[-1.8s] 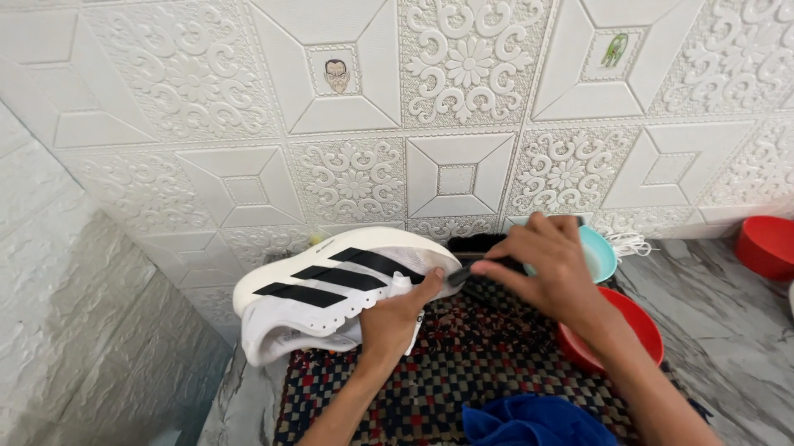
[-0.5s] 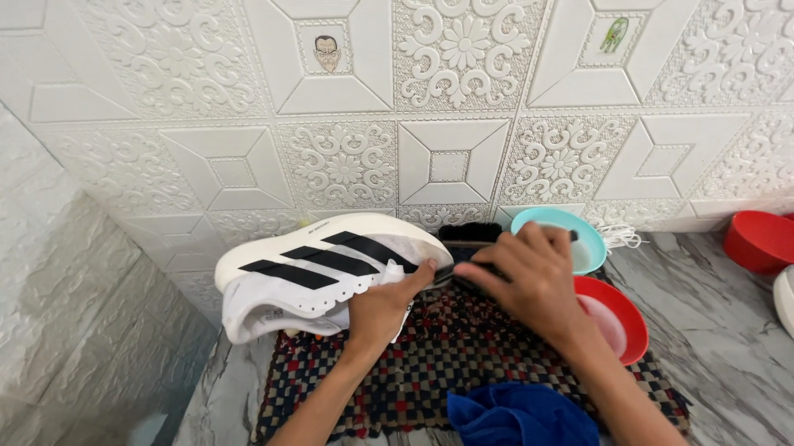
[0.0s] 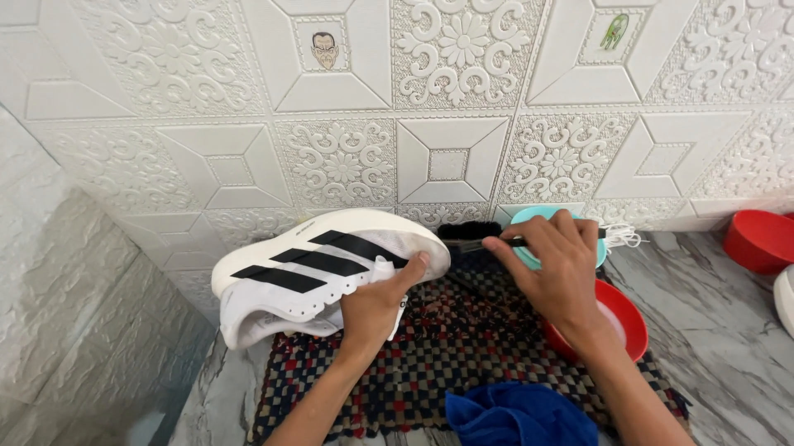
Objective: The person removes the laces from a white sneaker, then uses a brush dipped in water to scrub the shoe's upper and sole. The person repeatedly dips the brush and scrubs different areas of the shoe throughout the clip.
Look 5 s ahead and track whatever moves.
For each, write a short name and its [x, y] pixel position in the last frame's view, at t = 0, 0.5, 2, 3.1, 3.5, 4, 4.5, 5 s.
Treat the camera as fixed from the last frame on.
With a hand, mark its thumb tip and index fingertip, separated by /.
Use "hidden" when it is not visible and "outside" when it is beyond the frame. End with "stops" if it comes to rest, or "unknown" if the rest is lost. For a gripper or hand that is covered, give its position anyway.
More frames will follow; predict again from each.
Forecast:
white sneaker with black stripes: [325, 270] [335, 272] [343, 274] [323, 271] [329, 271] stops
black toothbrush: [521, 242] [578, 226] [548, 273] [502, 258] [507, 249] [501, 249] [496, 261] [507, 257]
left hand: [424, 270]/[409, 290] [433, 266]/[398, 300] [438, 270]/[395, 305] [437, 247]/[414, 293] [434, 275]/[417, 305] [427, 279]/[413, 291] [426, 264]/[413, 266] [424, 266]/[408, 257]
right hand: [487, 240]/[507, 238] [579, 234]/[575, 220] [566, 288]/[551, 269] [461, 266]/[494, 261] [465, 254]/[499, 251] [458, 251]/[488, 252] [459, 259]/[488, 264] [478, 247]/[499, 253]

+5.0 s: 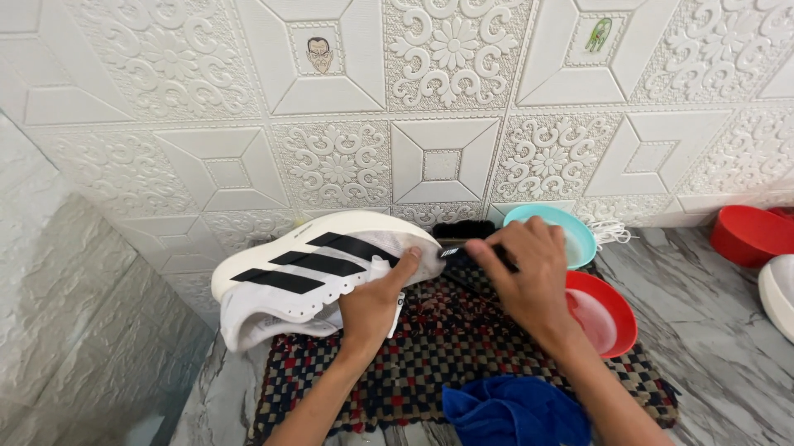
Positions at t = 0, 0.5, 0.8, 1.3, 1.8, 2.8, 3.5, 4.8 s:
white sneaker with black stripes: [323, 273] [338, 264] [341, 262] [341, 257] [333, 257] [320, 262] [323, 248] [339, 244]
black toothbrush: [496, 251] [502, 250] [498, 254] [498, 229] [493, 231] [462, 269] [535, 227] [542, 274]
left hand: [417, 262]/[401, 254] [423, 273]/[394, 238] [422, 268]/[393, 229] [417, 274]/[393, 234] [408, 270]/[384, 236] [402, 268]/[374, 231] [411, 261]/[389, 276] [418, 261]/[410, 243]
right hand: [468, 242]/[489, 248] [472, 241]/[490, 249] [466, 249]/[488, 254] [492, 237]/[505, 229] [496, 236]/[491, 226] [459, 266]/[460, 257] [517, 228]/[518, 214] [571, 294]/[542, 267]

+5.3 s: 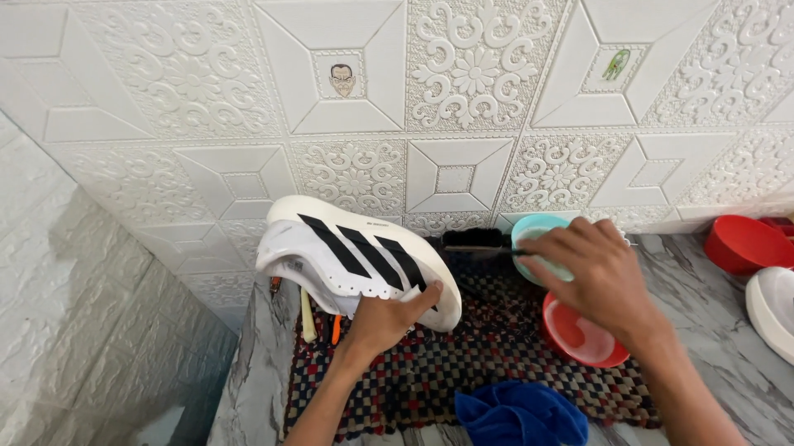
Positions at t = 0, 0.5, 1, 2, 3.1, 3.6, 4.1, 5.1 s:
white sneaker with black stripes: [360, 261] [360, 262] [363, 262] [370, 261] [377, 262] [351, 260] [359, 260] [363, 262]
black toothbrush: [527, 253] [575, 249] [617, 310] [497, 295] [490, 306] [561, 238] [578, 251] [611, 298]
left hand: [458, 280]/[433, 293] [440, 288]/[426, 259] [443, 288]/[434, 270] [445, 300]/[406, 322] [440, 303]/[436, 274] [415, 283]/[400, 245] [439, 295]/[420, 266] [441, 289]/[414, 246]
right hand: [521, 260]/[520, 252] [580, 258]/[572, 242] [624, 327]/[615, 305] [487, 320]/[478, 312] [472, 329]/[474, 323] [567, 251]/[567, 238] [582, 254]/[583, 245] [618, 314]/[619, 294]

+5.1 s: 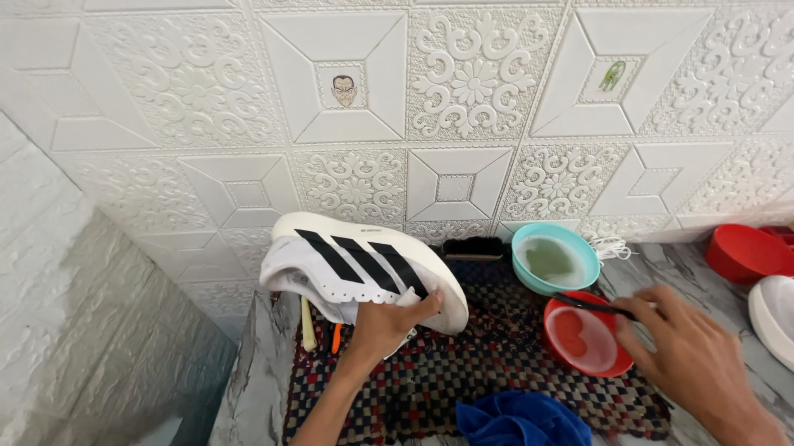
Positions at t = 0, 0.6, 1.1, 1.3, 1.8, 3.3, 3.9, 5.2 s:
white sneaker with black stripes: [362, 271] [377, 277] [377, 275] [370, 271] [361, 267] stops
black toothbrush: [610, 308] [492, 311] [501, 292] [508, 280] [490, 310] [486, 295] [494, 269] [557, 237]
left hand: [440, 299]/[413, 256] [453, 307]/[438, 275] [451, 308]/[434, 276] [449, 310]/[432, 277] [436, 304]/[431, 291] [427, 286]/[413, 256] [414, 271]/[421, 270] [417, 269]/[417, 274]
right hand: [619, 325]/[619, 304] [453, 336]/[485, 325] [457, 320]/[501, 301] [468, 310]/[499, 291] [452, 333]/[482, 319] [444, 320]/[475, 303] [451, 292]/[488, 275] [567, 247]/[565, 231]

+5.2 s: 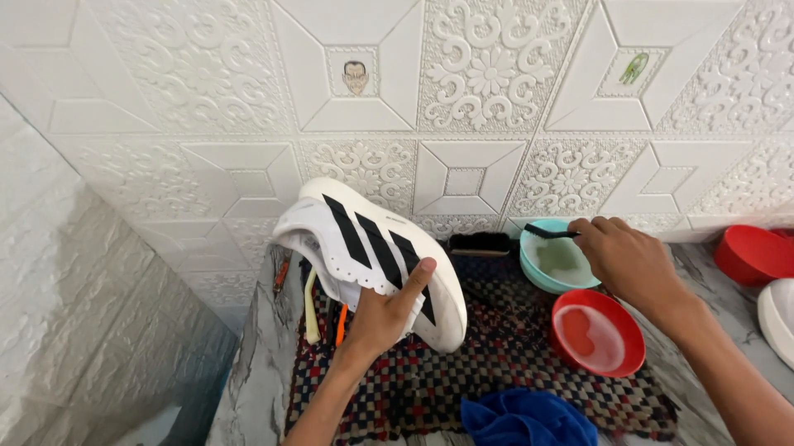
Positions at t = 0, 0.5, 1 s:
black toothbrush: [568, 234] [637, 279] [611, 295]
left hand: [429, 264]/[428, 269] [430, 263]/[429, 246] [439, 269]/[431, 286]
right hand: [579, 244]/[577, 228] [648, 289]/[651, 277] [628, 318]/[623, 292]

